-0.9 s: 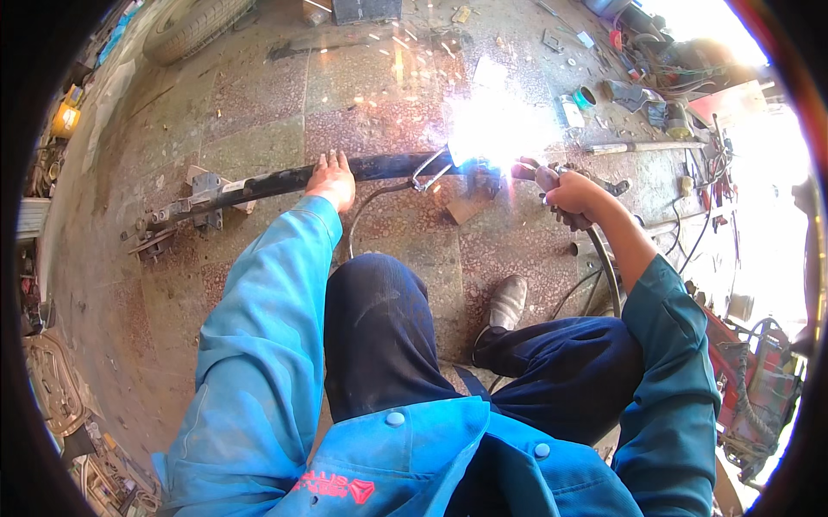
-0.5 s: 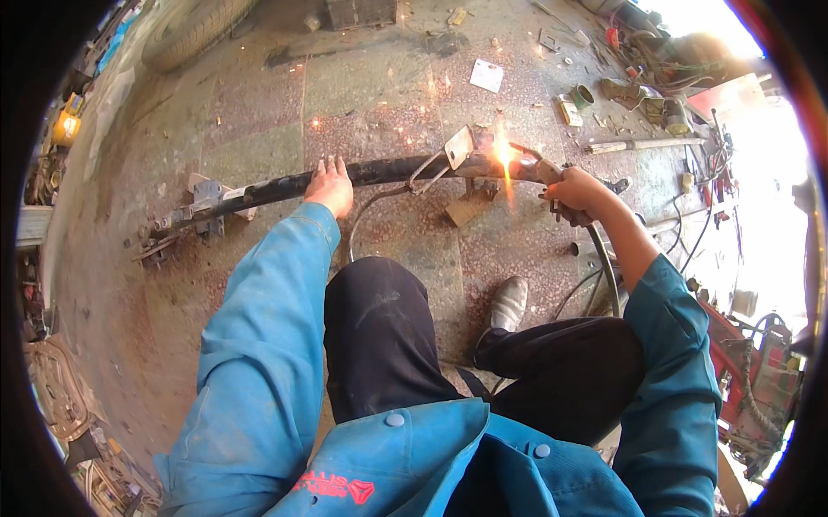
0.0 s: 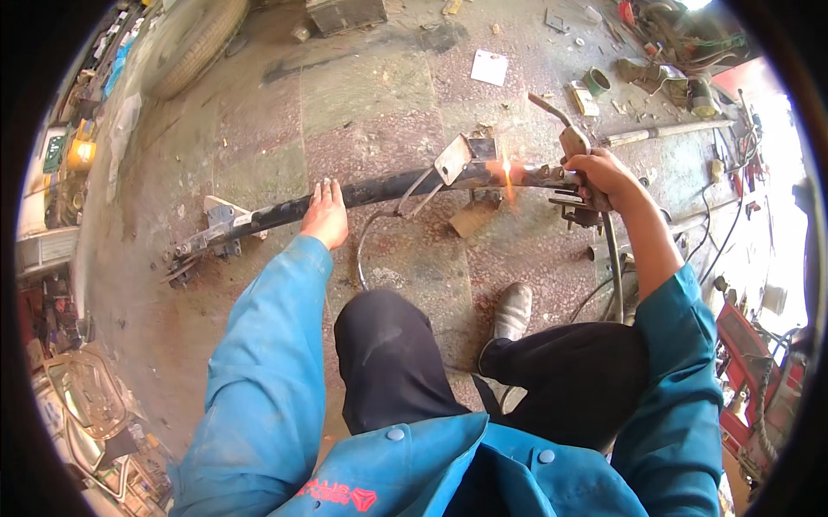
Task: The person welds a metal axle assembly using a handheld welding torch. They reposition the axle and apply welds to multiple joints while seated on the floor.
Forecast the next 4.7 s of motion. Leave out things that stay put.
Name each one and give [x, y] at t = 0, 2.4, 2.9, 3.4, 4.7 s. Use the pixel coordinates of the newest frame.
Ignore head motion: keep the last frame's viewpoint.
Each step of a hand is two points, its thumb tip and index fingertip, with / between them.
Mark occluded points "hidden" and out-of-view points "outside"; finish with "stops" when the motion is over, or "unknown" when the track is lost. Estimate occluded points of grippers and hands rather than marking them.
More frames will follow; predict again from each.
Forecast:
welding torch with hose: [577, 146] hidden hidden hidden [499, 111]
black metal axle assembly with brake disc: [393, 186] [411, 193] stops

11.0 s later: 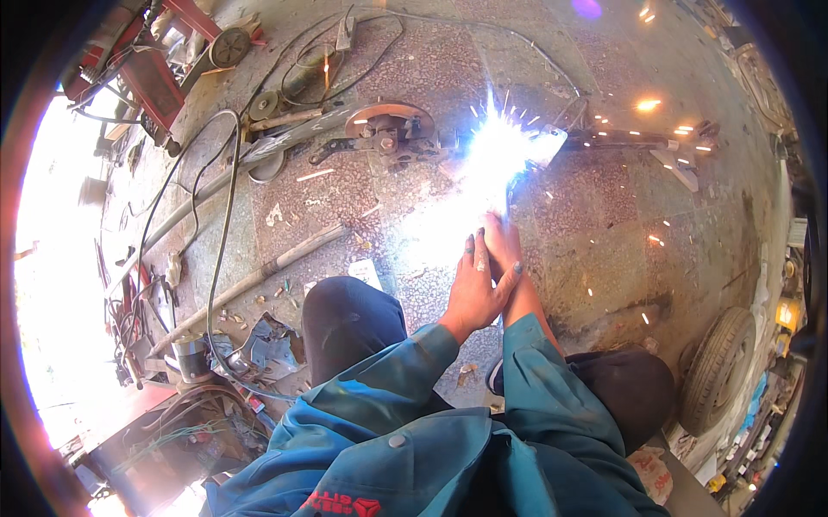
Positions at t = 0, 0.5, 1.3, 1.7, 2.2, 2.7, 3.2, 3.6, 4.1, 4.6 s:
welding torch with hose: [497, 206] [497, 204] [498, 206] [497, 207] [495, 208] [495, 209] [494, 207] [495, 207] [503, 213] [507, 229]
right hand: [484, 213]/[477, 221] [481, 212]/[476, 221] [481, 212]/[475, 220] [483, 215]/[477, 218] [483, 217]/[475, 220] [481, 218]/[475, 218] [478, 218]/[475, 219] [480, 217]/[478, 223] [486, 218]/[485, 225] [491, 235]/[488, 238]

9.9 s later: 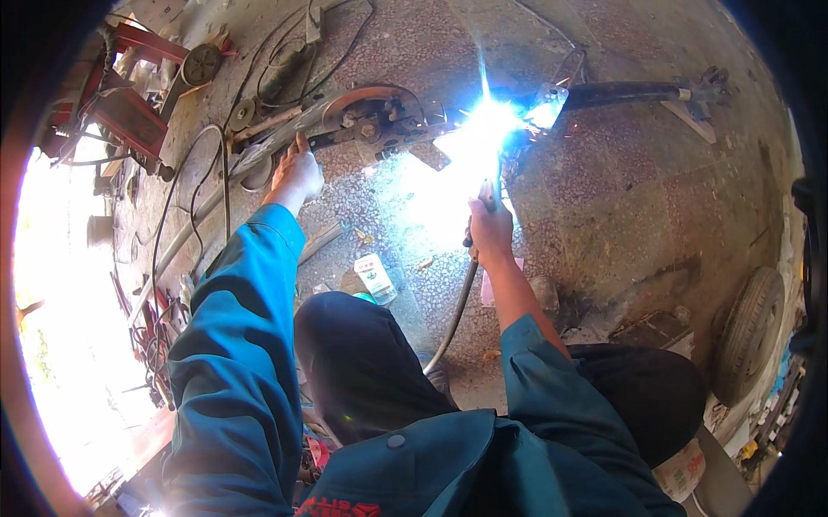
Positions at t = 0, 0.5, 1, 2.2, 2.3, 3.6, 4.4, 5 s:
welding torch with hose: [490, 194] [489, 192] [489, 193] [503, 195] [506, 195] [539, 210] [555, 194] [695, 235]
left hand: [315, 166]/[295, 132] [316, 166]/[296, 132] [317, 165]/[296, 132] [325, 166]/[299, 133] [326, 166]/[300, 133] [367, 145]/[347, 103] [365, 164]/[330, 152] [379, 142]/[371, 113]
right hand: [472, 199]/[473, 206] [473, 198]/[472, 205] [471, 198]/[471, 205] [484, 204]/[482, 211] [489, 205]/[486, 212] [525, 214]/[519, 219] [540, 211]/[540, 216] [674, 260]/[669, 266]

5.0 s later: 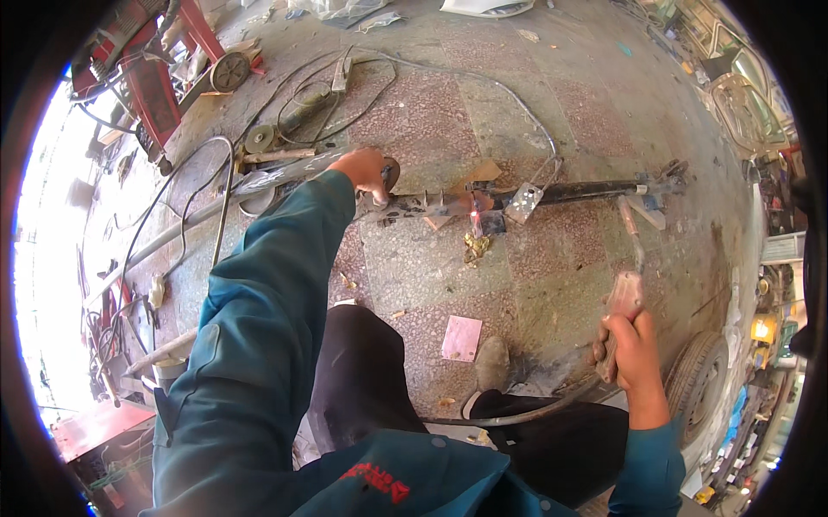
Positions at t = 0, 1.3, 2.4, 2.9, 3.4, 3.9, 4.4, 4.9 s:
welding torch with hose: [625, 297] [549, 275] [517, 274] [511, 270] stops
black metal axle assembly with brake disc: [538, 195] [533, 205] [528, 219] [524, 221] stops
left hand: [381, 203]/[378, 175] [363, 233]/[337, 213] [360, 256]/[337, 240] stops
right hand: [607, 315]/[604, 320] [544, 298]/[545, 294] [517, 296]/[521, 300] [512, 292]/[517, 296] stops

